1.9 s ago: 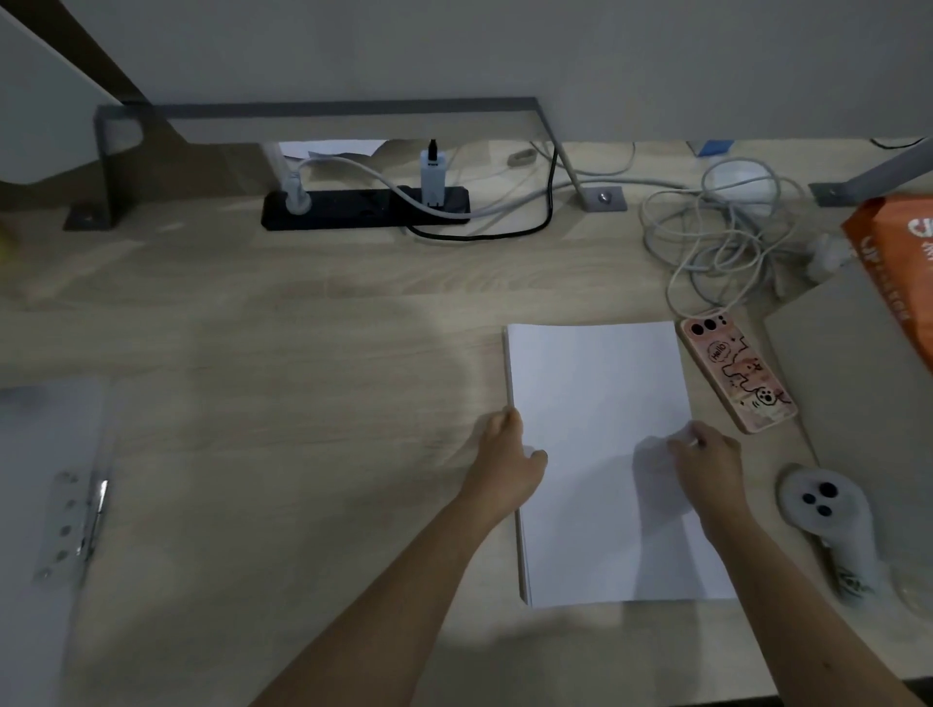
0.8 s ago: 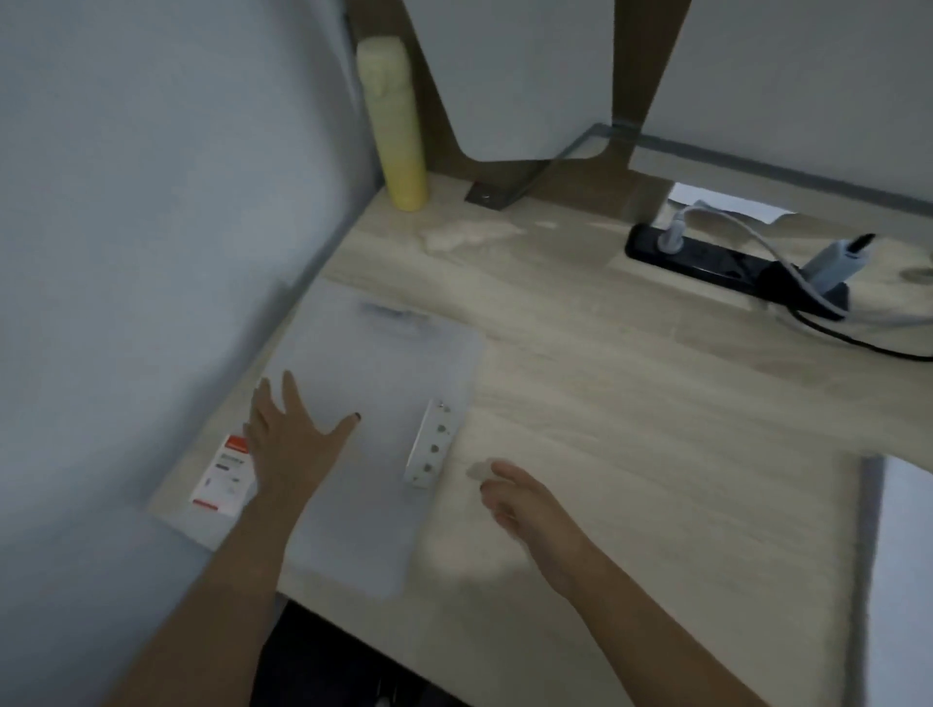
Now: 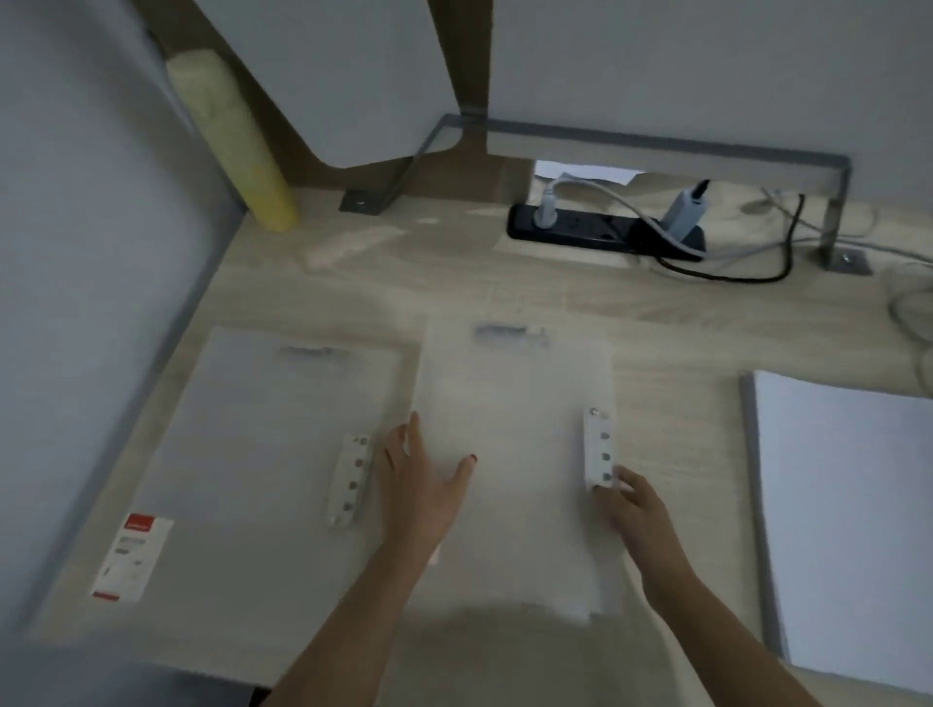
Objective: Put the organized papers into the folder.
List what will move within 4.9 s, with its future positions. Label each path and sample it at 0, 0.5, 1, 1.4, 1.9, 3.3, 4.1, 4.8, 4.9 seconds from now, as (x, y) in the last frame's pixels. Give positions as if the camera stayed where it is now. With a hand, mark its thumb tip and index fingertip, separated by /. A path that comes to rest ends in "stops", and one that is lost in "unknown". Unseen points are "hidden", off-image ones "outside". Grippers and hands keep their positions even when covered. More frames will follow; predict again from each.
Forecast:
translucent plastic clip folder: (510, 466) (613, 478) (578, 459) (496, 435) (502, 462) (509, 460) (512, 476) (511, 471) (513, 467)
left hand: (468, 452)/(407, 408) (580, 462)/(528, 431) (555, 367)/(546, 332) (298, 382)/(312, 388) (289, 462)/(310, 448) (317, 368)/(325, 374) (550, 418)/(532, 395) (564, 417)/(551, 374) (566, 415)/(551, 373)
right hand: (593, 487)/(597, 468) (752, 489)/(740, 464) (524, 440)/(514, 363) (508, 454)/(528, 401) (530, 490)/(562, 424) (539, 503)/(572, 441) (586, 383)/(605, 343) (598, 378)/(599, 343) (606, 380)/(596, 337)

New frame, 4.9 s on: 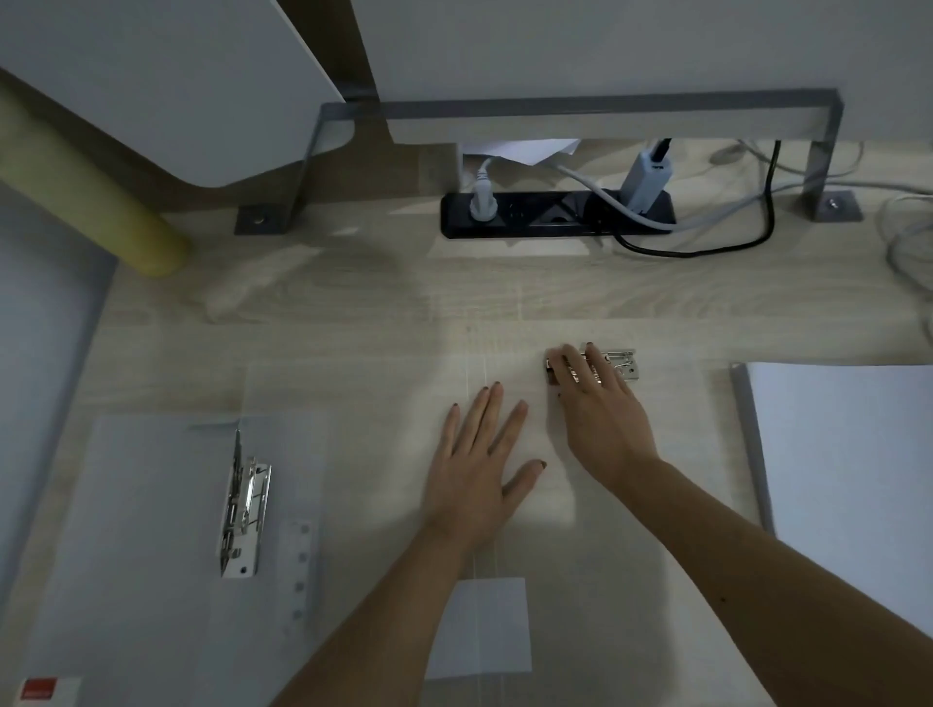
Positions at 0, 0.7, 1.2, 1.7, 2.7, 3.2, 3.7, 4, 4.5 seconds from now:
large stack of white paper: (853, 481) (864, 515) (913, 546) (881, 533) (860, 525) (895, 535) (915, 536) (932, 540) (914, 535)
left hand: (536, 454)/(513, 400) (539, 451)/(516, 400) (552, 452)/(526, 407) (832, 554)/(771, 481) (846, 564)/(776, 490) (794, 513)/(818, 527) (842, 530)/(844, 525) (879, 535)/(889, 523) (857, 541)/(865, 531)
right hand: (577, 400)/(560, 349) (685, 405)/(700, 375) (835, 503)/(812, 463) outside outside (868, 549)/(846, 504) (841, 544)/(837, 504) (897, 546)/(851, 539) (880, 543)/(851, 517)

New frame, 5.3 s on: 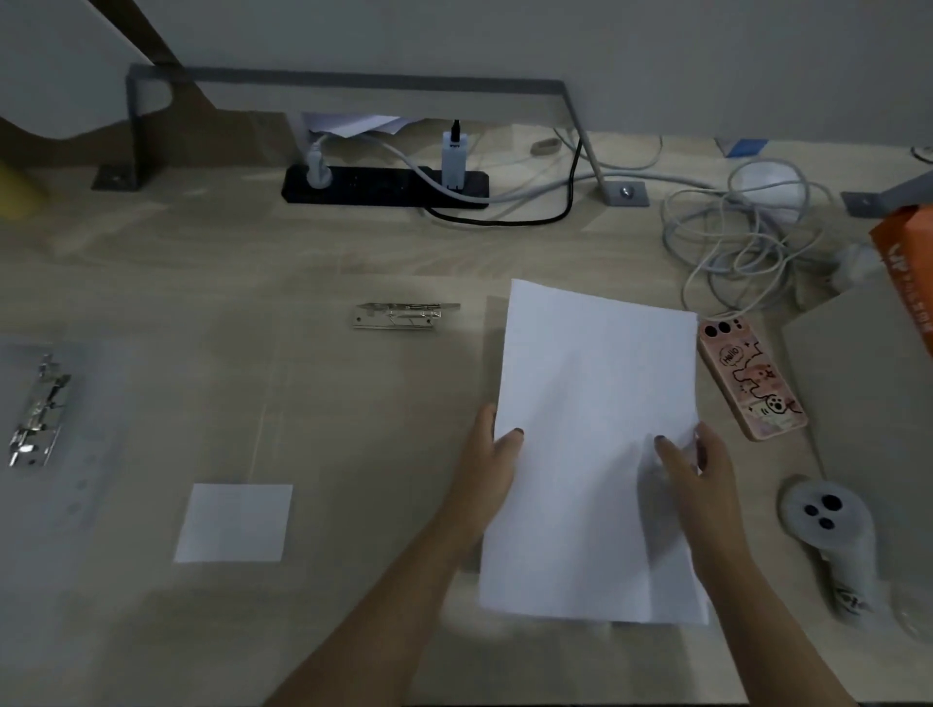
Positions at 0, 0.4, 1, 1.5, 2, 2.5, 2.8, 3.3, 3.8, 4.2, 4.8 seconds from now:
sheaf of white paper: (595, 455) (428, 467) (398, 463) (392, 453) stops
left hand: (517, 431)/(528, 410) (328, 440)/(336, 437) (289, 424)/(287, 447) (283, 415)/(279, 431) (280, 418)/(277, 431) (283, 417)/(277, 423) (299, 434)/(322, 398) (341, 433)/(323, 385) stops
right hand: (654, 433)/(674, 418) (502, 432)/(488, 441) (462, 433)/(454, 435) (457, 419)/(452, 416) (458, 415)/(453, 421) (462, 413)/(459, 422) (457, 418)/(481, 424) (430, 316)/(466, 290) (398, 331)/(377, 275) (374, 334)/(365, 287) (451, 390)/(435, 330)

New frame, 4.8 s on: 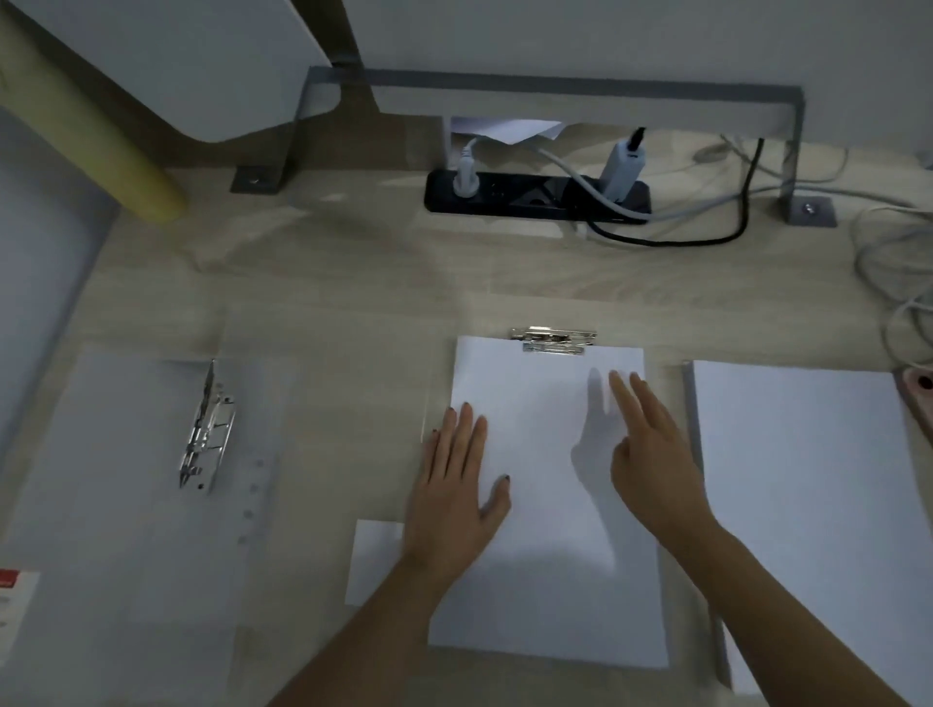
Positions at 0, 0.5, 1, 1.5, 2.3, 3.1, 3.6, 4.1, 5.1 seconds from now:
large stack of white paper: (824, 518) (824, 518) (828, 529) (871, 544) stops
sheaf of white paper: hidden hidden hidden (843, 535) (836, 536) (841, 535) (847, 538) (806, 517) (331, 496)
left hand: (498, 474)/(476, 420) (712, 507)/(695, 477) (731, 482)/(744, 491) (788, 493)/(811, 491) (751, 500)/(727, 466) (754, 521)/(712, 463) (751, 516)/(721, 476) (741, 496)/(728, 459) (142, 438)/(158, 412)
right hand: (633, 439)/(614, 370) (756, 526)/(745, 471) (737, 518)/(741, 473) (770, 507)/(753, 474) (783, 509)/(755, 486) (782, 509)/(756, 485) (779, 511)/(756, 487) (860, 494)/(898, 466) (382, 481)/(375, 458)

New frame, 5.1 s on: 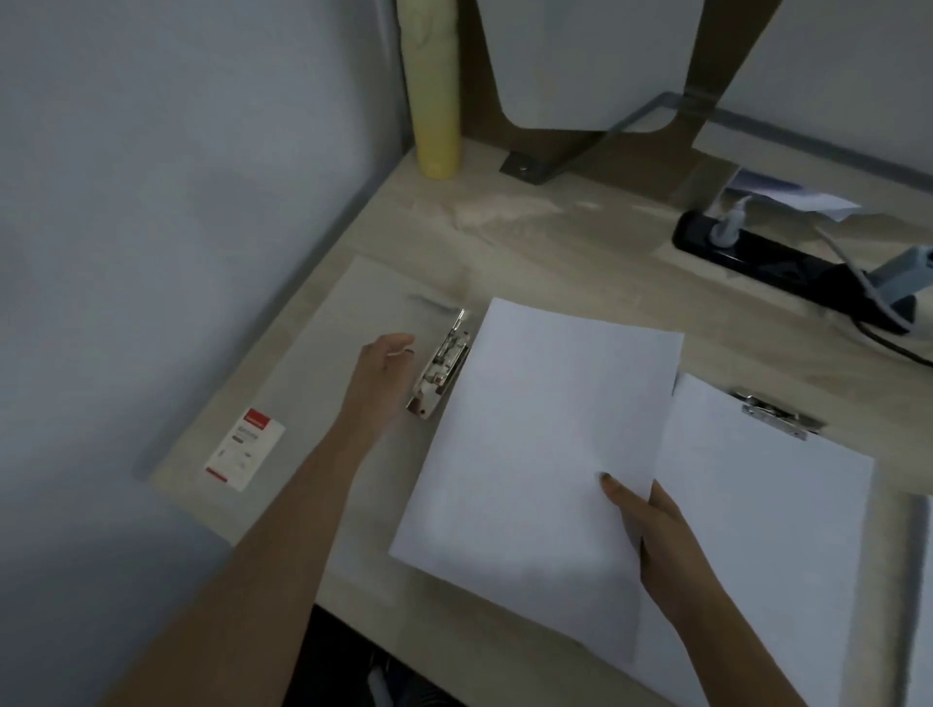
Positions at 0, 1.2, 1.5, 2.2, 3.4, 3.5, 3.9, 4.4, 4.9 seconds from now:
translucent plastic clip folder: (641, 503) (611, 487) (611, 487) (616, 490) (614, 488) (614, 489) (647, 524) (805, 593) (719, 555)
sheaf of white paper: (542, 469) (520, 434) (520, 434) (522, 437) (518, 439) (518, 437) (599, 456) (798, 592) (712, 549)
left hand: (403, 352)/(415, 335) (438, 318)/(454, 333) (419, 355)/(427, 365) (425, 352)/(419, 395) (412, 395)/(417, 410) (411, 395)/(418, 407) (544, 401)/(553, 434) (710, 535)/(675, 483) (644, 522)/(590, 465)
right hand: (603, 477)/(593, 452) (564, 462)/(565, 441) (566, 459)/(565, 441) (566, 459)/(568, 443) (565, 455)/(591, 443) (568, 461)/(616, 440) (604, 456)/(590, 428) outside/(930, 598) (790, 615)/(790, 595)

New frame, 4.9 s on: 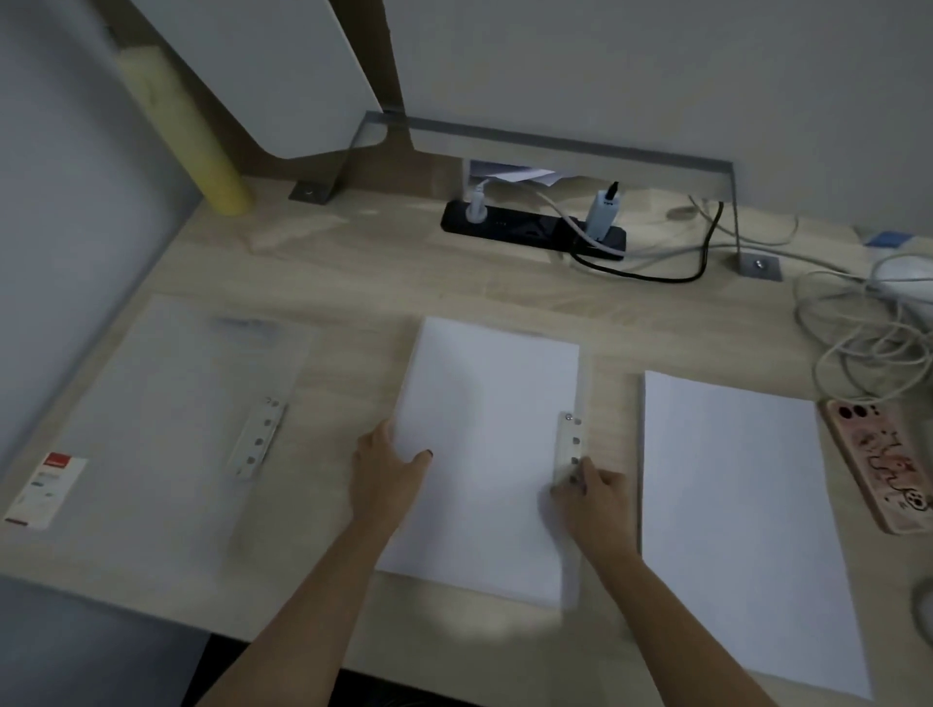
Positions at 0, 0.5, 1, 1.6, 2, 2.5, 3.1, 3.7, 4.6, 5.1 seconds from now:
translucent plastic clip folder: (488, 459) (428, 450) (397, 424) (409, 438) (404, 438) (399, 439) (288, 412) (242, 396) stops
translucent plastic clip folder: (168, 434) (168, 434) (209, 444) (192, 362) (440, 450) (568, 505) (502, 488) (505, 482) (373, 431) (418, 451)
sheaf of white paper: (484, 456) (424, 448) (399, 425) (410, 435) (405, 437) (399, 439) (287, 412) (242, 396) stops
left hand: (427, 451)/(386, 421) (256, 407)/(217, 377) (171, 389)/(86, 398) (26, 278)/(41, 330) (342, 348)/(341, 387) (432, 445)/(429, 423) (390, 436)/(381, 395) (443, 456)/(421, 405) (245, 341)/(282, 327) (231, 388)/(249, 404)
right hand: (557, 492)/(563, 478) (421, 451)/(459, 397) (327, 443)/(383, 385) (340, 416)/(379, 399) (530, 430)/(520, 417) (660, 490)/(661, 463) (579, 479)/(605, 448) (604, 458)/(605, 449) (375, 394)/(387, 352) (451, 451)/(492, 394)

